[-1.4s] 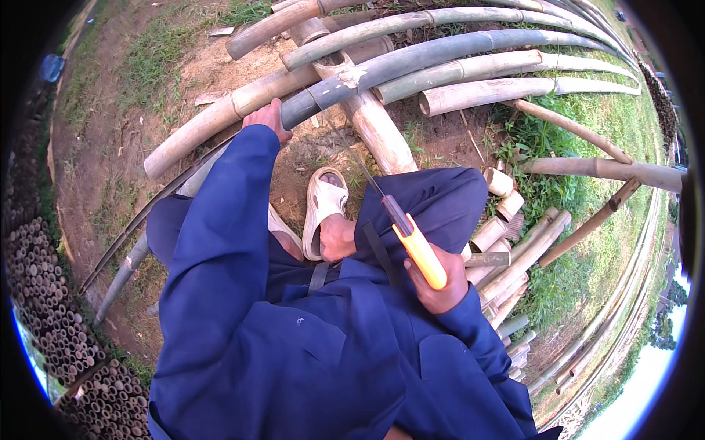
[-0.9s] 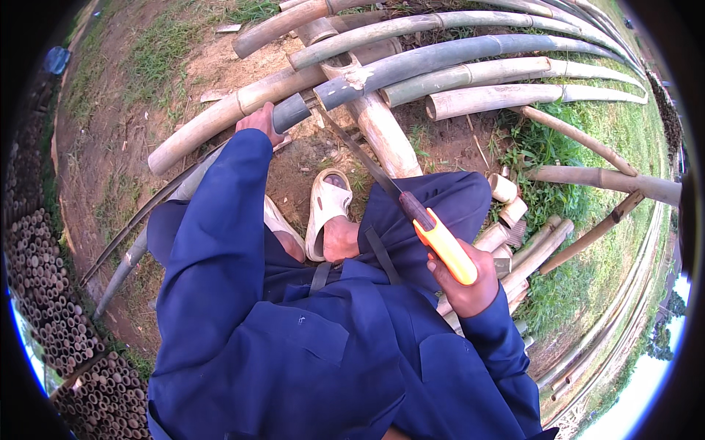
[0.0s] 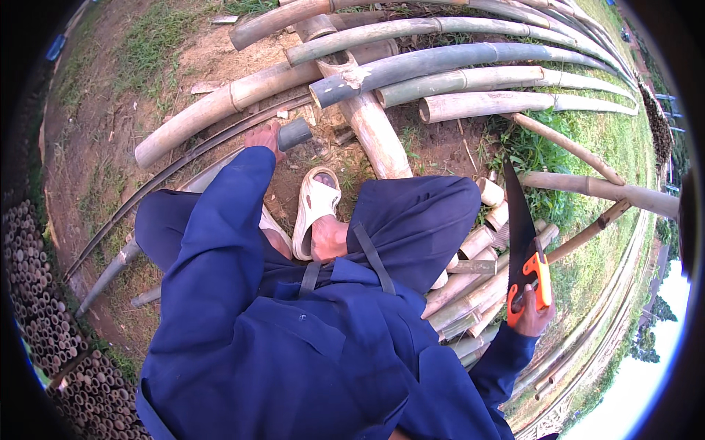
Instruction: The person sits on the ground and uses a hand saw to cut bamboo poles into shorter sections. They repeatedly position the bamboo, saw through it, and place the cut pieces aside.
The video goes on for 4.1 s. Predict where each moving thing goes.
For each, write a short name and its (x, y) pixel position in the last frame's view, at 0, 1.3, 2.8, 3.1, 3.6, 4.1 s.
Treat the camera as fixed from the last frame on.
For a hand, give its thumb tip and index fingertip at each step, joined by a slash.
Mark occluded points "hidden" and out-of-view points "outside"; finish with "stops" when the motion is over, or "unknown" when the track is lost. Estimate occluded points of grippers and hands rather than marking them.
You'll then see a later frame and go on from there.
hand saw with orange handle: (523, 244) (468, 204) (490, 199) stops
long thick gray-green bamboo pole: (449, 55) (522, 52) (451, 59) (492, 52) (499, 53) (350, 57)
slender gray-green bamboo section: (192, 187) hidden (234, 181) stops
left hand: (282, 156)/(275, 127) (375, 95)/(356, 66) (200, 116)/(201, 93) (361, 83)/(352, 54) (384, 92)/(365, 66) (244, 134)/(238, 107)
right hand: (528, 287)/(532, 281) (427, 250)/(431, 241) (402, 238)/(407, 222) (399, 232)/(407, 227) (405, 229)/(411, 227) (414, 231)/(416, 228)

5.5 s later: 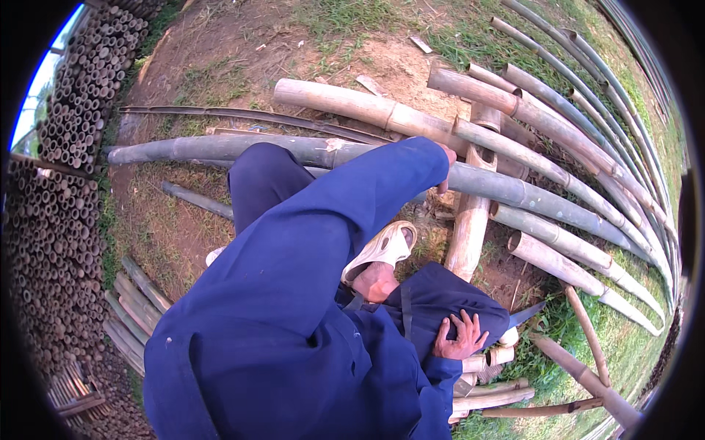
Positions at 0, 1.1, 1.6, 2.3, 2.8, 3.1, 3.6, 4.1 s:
long thick gray-green bamboo pole: (483, 184) (450, 153) (432, 151) (366, 148) stops
thin split bamboo strip: (281, 119) (281, 119) (281, 119) (281, 119) (281, 119) (281, 119) (281, 119) (268, 99)
left hand: (436, 194)/(434, 172) (257, 148)/(274, 110) (254, 145)/(266, 113) (277, 164)/(266, 151) (304, 172)/(300, 162) (300, 174)/(302, 172) (318, 133)/(318, 132) (301, 113)/(310, 108)
right hand: (446, 320)/(452, 317) (443, 320)/(449, 316) (437, 313)/(445, 306) (424, 211)/(432, 190) (415, 197)/(420, 178) (422, 181)/(428, 163) (447, 221)/(454, 203) (454, 192)/(460, 169)

